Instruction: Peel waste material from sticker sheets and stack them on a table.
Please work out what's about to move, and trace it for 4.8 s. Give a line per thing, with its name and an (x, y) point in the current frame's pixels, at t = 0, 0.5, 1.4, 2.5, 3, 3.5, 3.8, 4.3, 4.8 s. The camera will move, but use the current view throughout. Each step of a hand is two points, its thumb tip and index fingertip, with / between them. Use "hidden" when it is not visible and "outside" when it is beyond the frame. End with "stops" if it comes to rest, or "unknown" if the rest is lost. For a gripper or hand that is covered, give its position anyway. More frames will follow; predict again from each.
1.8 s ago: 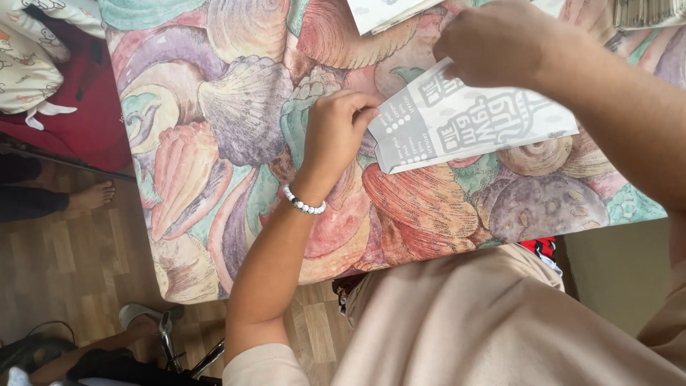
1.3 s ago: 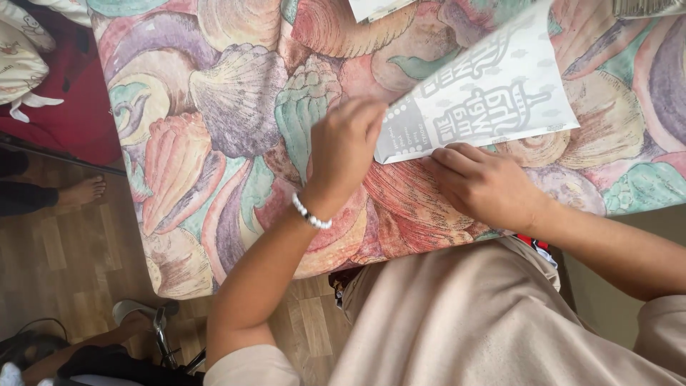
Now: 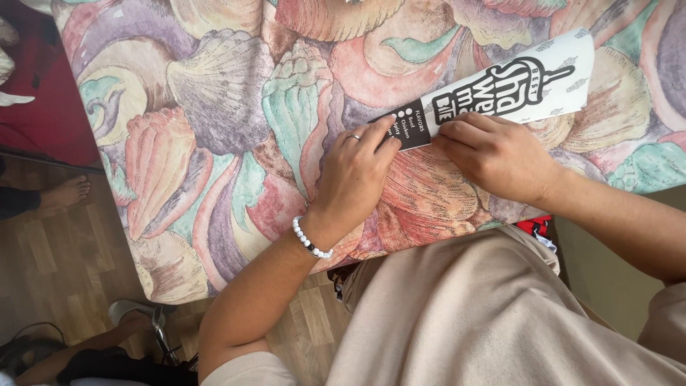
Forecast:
left hand: (390, 150)/(397, 144) (387, 149)/(392, 150) (385, 149)/(394, 149) (386, 152)/(398, 150) (398, 154)/(414, 141) (396, 154)/(406, 151) (394, 151)/(406, 150) (400, 148)/(411, 147) (401, 146)/(413, 143)
right hand: (444, 143)/(444, 143) (462, 143)/(454, 135) (483, 140)/(470, 129) (531, 129)/(524, 118) (479, 147)/(468, 134) (530, 128)/(523, 119) (528, 128)/(525, 121) (466, 152)/(461, 140) (512, 139)/(524, 122)

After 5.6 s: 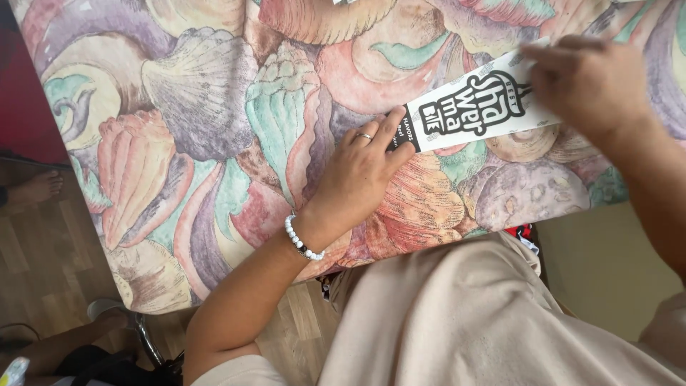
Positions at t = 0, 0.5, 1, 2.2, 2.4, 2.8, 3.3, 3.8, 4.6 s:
printed shawarma paper wrapper: (472, 105) (472, 104) (471, 102) (469, 101) (474, 103) (477, 100) (474, 107) (479, 126) (520, 65)
left hand: (391, 157)/(403, 151) (384, 161)/(434, 139) (378, 161)/(423, 141) (386, 147)/(432, 128) (389, 150)/(435, 132) (392, 151)/(413, 132) (412, 122)/(405, 109) (425, 116)/(420, 111) (477, 35)/(459, 49)
right hand: (549, 49)/(515, 54) (490, 148)/(483, 137) (558, 126)/(528, 125) (529, 138)/(521, 133) (512, 143)/(508, 138) (456, 104)/(429, 99) (495, 77)/(490, 56) (440, 107)/(465, 98) (532, 40)/(545, 51)

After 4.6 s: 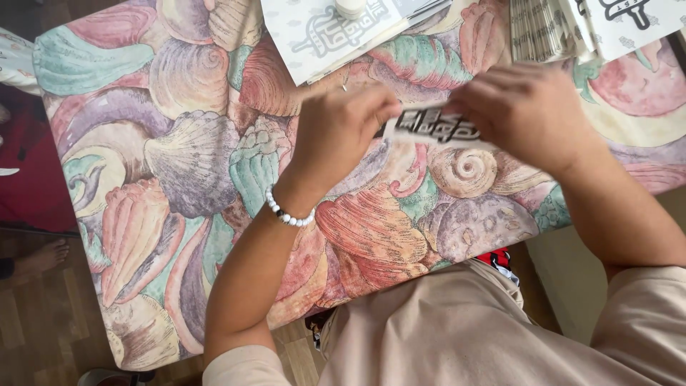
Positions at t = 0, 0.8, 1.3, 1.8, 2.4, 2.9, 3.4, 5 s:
printed shawarma paper wrapper: (341, 30) (312, 27) (302, 28) (306, 29) (304, 29) (304, 28) (308, 33) (342, 13)
left hand: (399, 106)/(389, 116) (306, 57)/(306, 53) (297, 50)/(293, 51) (294, 55)/(279, 30) (291, 48)/(271, 22) (292, 43)/(284, 29) (294, 40)/(293, 31) (289, 11)/(275, 27)
right hand: (447, 105)/(459, 112) (320, 62)/(319, 57) (321, 39)/(319, 29) (314, 54)/(316, 51) (315, 41)/(321, 45) (314, 44)/(319, 45) (311, 59)/(318, 49) unknown

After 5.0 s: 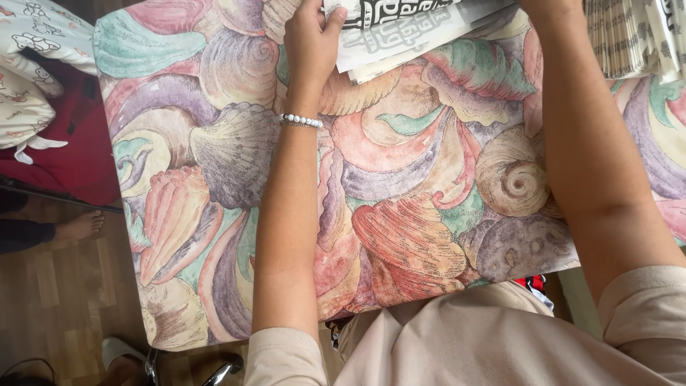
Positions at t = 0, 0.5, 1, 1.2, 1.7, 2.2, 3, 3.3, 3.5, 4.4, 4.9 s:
printed shawarma paper wrapper: (397, 15) (360, 5) (386, 49) (423, 81) (435, 102) (428, 96) (416, 94) (420, 93) (418, 90) (418, 92) (415, 113)
left hand: (342, 10)/(326, 26) outside/(325, 3) (319, 68)/(349, 73) (372, 114)/(359, 128) (344, 133)/(288, 92) (345, 138)/(339, 116) (328, 134)/(329, 115) (327, 135)/(332, 126) (330, 134)/(333, 126) (334, 131)/(335, 113) (347, 150)/(353, 137)

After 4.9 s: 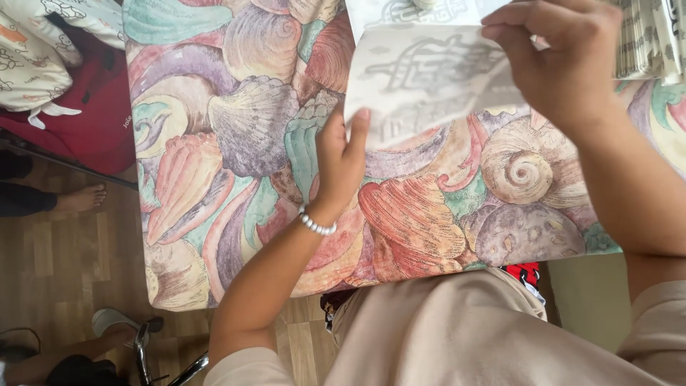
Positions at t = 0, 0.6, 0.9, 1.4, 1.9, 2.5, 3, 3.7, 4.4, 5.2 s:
printed shawarma paper wrapper: (434, 84) (446, 160) (446, 162) (447, 163) (446, 165) (445, 164) (448, 163) (454, 163) stops
left hand: (366, 115)/(371, 106) (384, 107)/(395, 98) (380, 104)/(381, 104) (362, 101)/(380, 102) (381, 110)/(393, 105) (380, 114)/(383, 111) (382, 113)/(399, 99) (391, 126)/(402, 112) (395, 126)/(430, 102) (396, 131)/(425, 105)
right hand: (491, 19)/(489, 28) (442, 97)/(438, 101) (446, 99)/(439, 100) (459, 99)/(432, 101) (459, 111)/(426, 110) (448, 104)/(397, 105) (439, 110)/(393, 105) (512, 105)/(469, 101) (513, 99)/(451, 104) (572, 100)/(553, 103)

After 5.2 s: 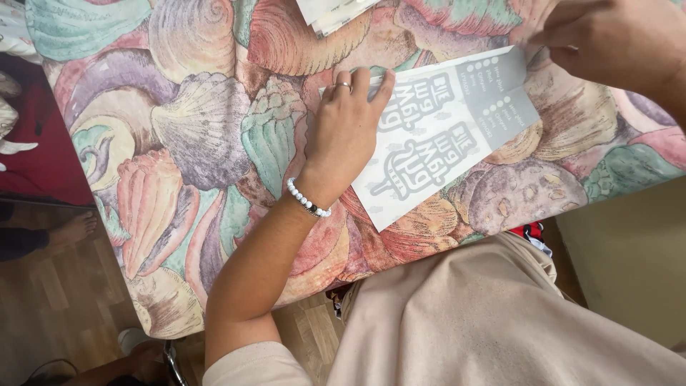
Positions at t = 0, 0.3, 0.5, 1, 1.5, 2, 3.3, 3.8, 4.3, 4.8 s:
printed shawarma paper wrapper: (429, 131) (426, 133) (425, 131) (425, 132) (428, 132) (429, 130) (434, 131) (426, 133) (423, 131) (448, 134)
left hand: (360, 110)/(388, 73) (373, 99)/(385, 78) (396, 94)/(412, 57) (415, 96)/(438, 57) (414, 97)/(446, 58) (417, 92)/(447, 59) (422, 95)/(445, 62) (410, 89)/(431, 64) (427, 97)/(413, 62) (432, 82)/(435, 73)
right hand: (555, 35)/(534, 42) (495, 61)/(467, 55) (489, 66)/(465, 59) (500, 61)/(472, 55) (500, 61)/(473, 61) (500, 58)/(467, 59) (507, 59)/(474, 60) (459, 73)/(442, 63) (476, 63)/(471, 71) (566, 40)/outside

